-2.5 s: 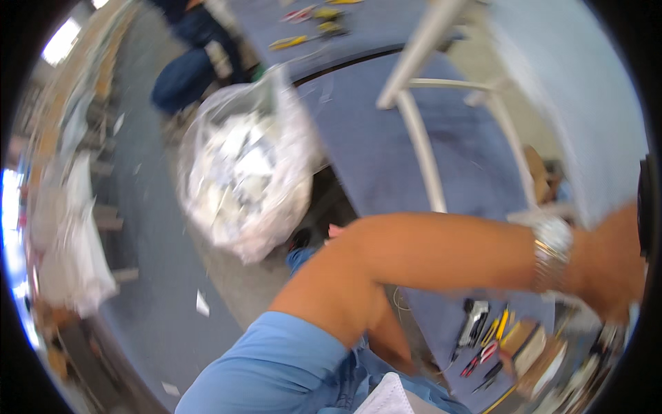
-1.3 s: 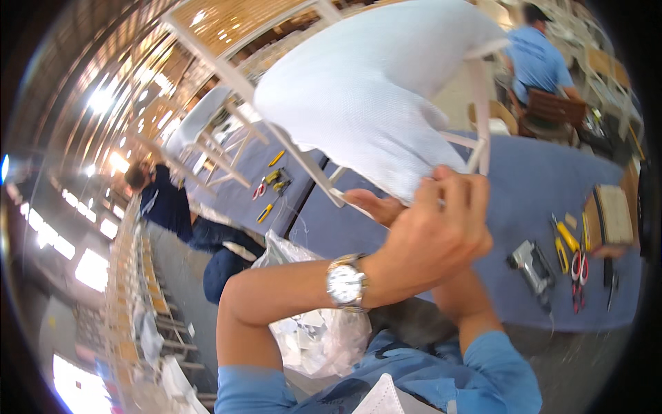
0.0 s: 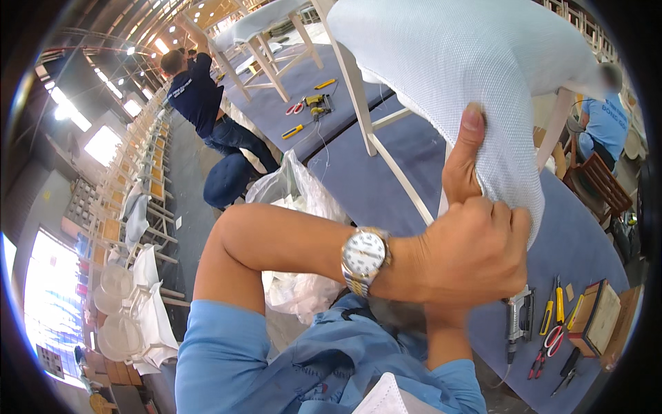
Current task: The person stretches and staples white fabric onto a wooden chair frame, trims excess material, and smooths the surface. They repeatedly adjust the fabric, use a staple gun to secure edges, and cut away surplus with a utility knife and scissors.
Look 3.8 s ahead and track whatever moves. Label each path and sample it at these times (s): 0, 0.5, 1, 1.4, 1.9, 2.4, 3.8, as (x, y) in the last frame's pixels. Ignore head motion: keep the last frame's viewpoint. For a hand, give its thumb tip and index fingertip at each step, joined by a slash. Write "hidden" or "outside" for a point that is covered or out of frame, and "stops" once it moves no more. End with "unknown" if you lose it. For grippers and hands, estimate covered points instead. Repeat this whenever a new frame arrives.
white upholstery fabric: (465, 72) (478, 62) (514, 76) (514, 74) (515, 76) (481, 58) (478, 40)
silver pneumatic staple gun: (518, 316) (518, 316) (518, 316) (518, 316) (518, 316) (518, 316) (521, 295)
left hand: (488, 258)/(483, 242) outside (535, 45)/(531, 46) (509, 25)/(521, 55) (501, 69)/(511, 58) (407, 86)/(389, 77) (494, 96)/(397, 63)
right hand: (443, 162)/(454, 120) (431, 154)/(449, 114) (433, 129)/(450, 102) (432, 125)/(446, 102) (428, 133)/(438, 112) (427, 114)/(432, 96) (517, 309)/(528, 293)

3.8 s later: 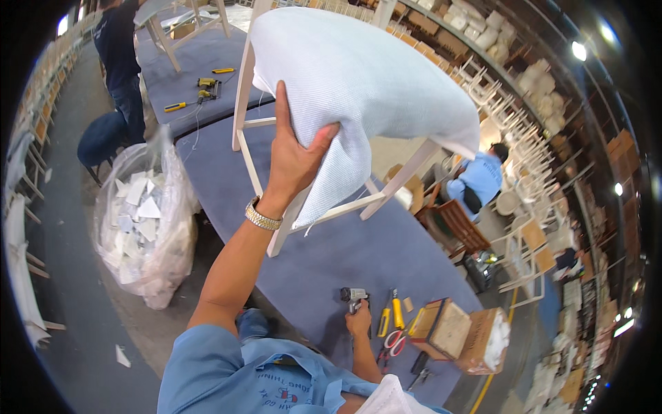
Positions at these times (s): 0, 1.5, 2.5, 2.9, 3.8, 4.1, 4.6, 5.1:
white upholstery fabric: (352, 83) (342, 89) (335, 78) (339, 83) (431, 149) (431, 149) (427, 177) (426, 191)
silver pneumatic staple gun: (356, 300) (363, 194) (355, 190) (355, 194) (438, 323) (436, 301) (404, 279) (394, 280)
left hand: (341, 127)/(278, 81) (327, 136)/(276, 82) (337, 140)/(280, 78) (339, 140)/(278, 82) (395, 247)/(403, 174) (475, 213)/(524, 188) (430, 199)/(501, 204) (432, 196)/(497, 212)
right hand: (353, 312)/(364, 299) (367, 197)/(368, 157) (361, 205)/(359, 161) (355, 210)/(359, 161) (412, 311)/(426, 299) (411, 286)/(434, 285) (389, 273)/(419, 265) (380, 273)/(416, 263)

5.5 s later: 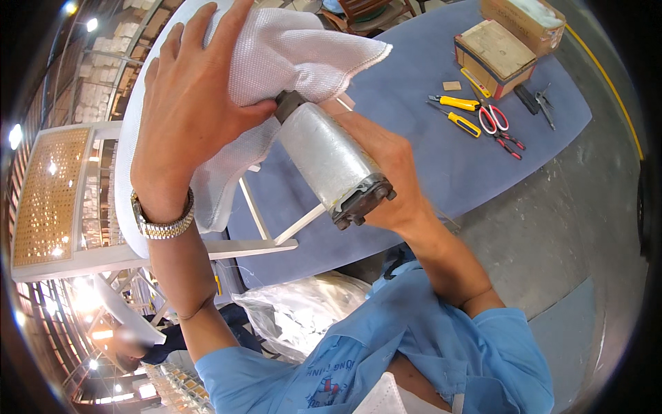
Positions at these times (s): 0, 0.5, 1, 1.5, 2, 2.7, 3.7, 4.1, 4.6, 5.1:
white upholstery fabric: (233, 88) (226, 88) (183, 107) (215, 109) (215, 109) (228, 121) (215, 107) (210, 105) stops
silver pneumatic staple gun: (329, 157) (337, 150) (449, 161) (442, 159) stops
red and white scissors: (490, 115) (490, 115) (490, 115) (490, 115) (489, 117) (430, 194) (344, 145) (431, 187) (472, 173) (471, 138)
left hand: (246, 96)/outside (249, 88)/outside (283, 93)/outside (298, 212)/(288, 187) (275, 187)/(274, 152) (271, 126)/(242, 112) (280, 109)/(272, 96) (277, 100)/(269, 93) (277, 106)/(273, 96) (298, 109)/(286, 102)
right hand: (320, 183)/(322, 122) (329, 185)/(329, 117) (430, 161)/(440, 143) (387, 151)/(388, 139) (489, 128)/(494, 118) (420, 220)/(409, 174) (322, 171)/(326, 140) (409, 192)/(421, 161) (473, 174)/(479, 157) (436, 94)/(434, 76)

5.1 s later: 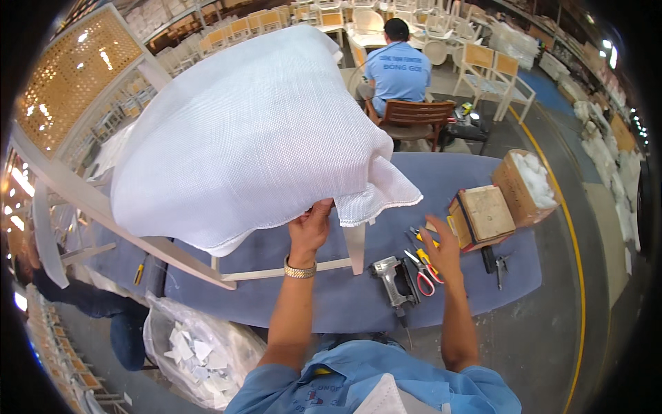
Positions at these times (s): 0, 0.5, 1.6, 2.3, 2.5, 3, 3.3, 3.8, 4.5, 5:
white upholstery fabric: (253, 140) (276, 150) (262, 148) (255, 147) (253, 137) (255, 147) (264, 153) (264, 139) (278, 170) (268, 157)
silver pneumatic staple gun: (395, 283) (395, 283) (380, 300) (328, 270) (327, 260) (400, 341) (408, 312) (402, 292) stops
yellow utility knife: (426, 239) (426, 239) (426, 239) (426, 239) (426, 239) (426, 239) (426, 239) (426, 240) (477, 168) (389, 183)
left hand: (328, 199)/(322, 186) (361, 208)/(364, 189) (355, 194)/(361, 180) (341, 206)/(344, 190) (341, 193)/(348, 176) (331, 181)/(332, 160) (320, 182)/(331, 161) (281, 228)/(296, 200) (350, 196)/(359, 206) (354, 189)/(363, 196)
right hand: (424, 234)/(430, 219) (396, 301)/(384, 301) (354, 288)/(379, 279) (319, 241)/(335, 233) (318, 242)/(331, 234) (393, 327)/(397, 322) (397, 303)/(389, 300) (430, 245)/(432, 237) (481, 169)/(465, 153) (419, 187)/(382, 183)

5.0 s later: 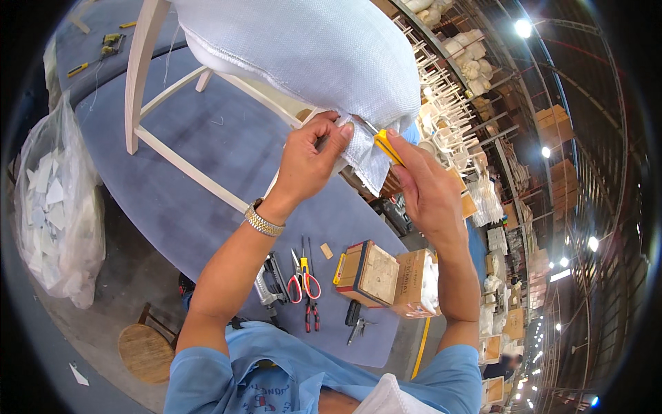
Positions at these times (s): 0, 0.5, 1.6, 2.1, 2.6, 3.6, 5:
white upholstery fabric: (310, 57) (311, 57) (307, 56) (305, 55) (311, 51) (384, 88) (374, 52)
red and white scissors: (301, 280) (301, 280) (301, 280) (301, 280) (301, 280) (311, 274) (341, 191)
yellow utility knife: (387, 145) (387, 143) (389, 147) (397, 157) (403, 171) (326, 290) (326, 290)
left hand: (349, 131)/(342, 147) (346, 133)/(341, 147) (347, 144)/(337, 154) (344, 150)/(332, 159) (339, 150)/(327, 162) (369, 160)/(376, 153) (375, 131)/(378, 133)
right hand: (400, 169)/(393, 133) (409, 175)/(383, 136) (408, 181)/(388, 142) (413, 186)/(393, 151) (413, 193)/(398, 163) (299, 288)/(304, 276) (313, 196)/(319, 180)

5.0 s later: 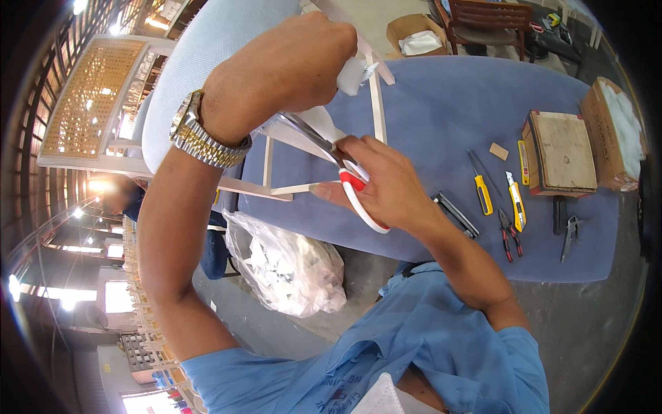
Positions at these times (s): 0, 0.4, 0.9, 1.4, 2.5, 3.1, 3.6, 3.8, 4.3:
wooden chair with cane back: (217, 103) (217, 103) (217, 103) (217, 103) (217, 103) (222, 77) (198, 109) (185, 134) (156, 188)
white upholstery fabric: (217, 57) (196, 58) (214, 46) (210, 61) (223, 66) (230, 63) (203, 90) (189, 115) (150, 180)
red and white scissors: (341, 166) (357, 162) (336, 144) (341, 142) (401, 122) (356, 74) (303, 142) (251, 191) (226, 253)
small white fabric scrap: (352, 76) (349, 55) (326, 57) (346, 31) (274, 185) (182, 210) (170, 179) (154, 188) (191, 251)
left hand: (313, 72)/(331, 58) (323, 77)/(330, 57) (304, 70)/(318, 36) (331, 47)/(344, 40) (272, 184)/(291, 157) (167, 193)/(161, 174) (157, 169)/(148, 159) (149, 180)/(151, 168) (182, 239)/(198, 222)
right hand: (322, 193)/(342, 155) (330, 179)/(346, 144) (320, 158)/(336, 126) (320, 160)/(338, 126) (392, 147)/(384, 126) (330, 67)/(327, 76) (256, 139)/(256, 118) (213, 203)/(220, 182) (236, 245)/(239, 222)

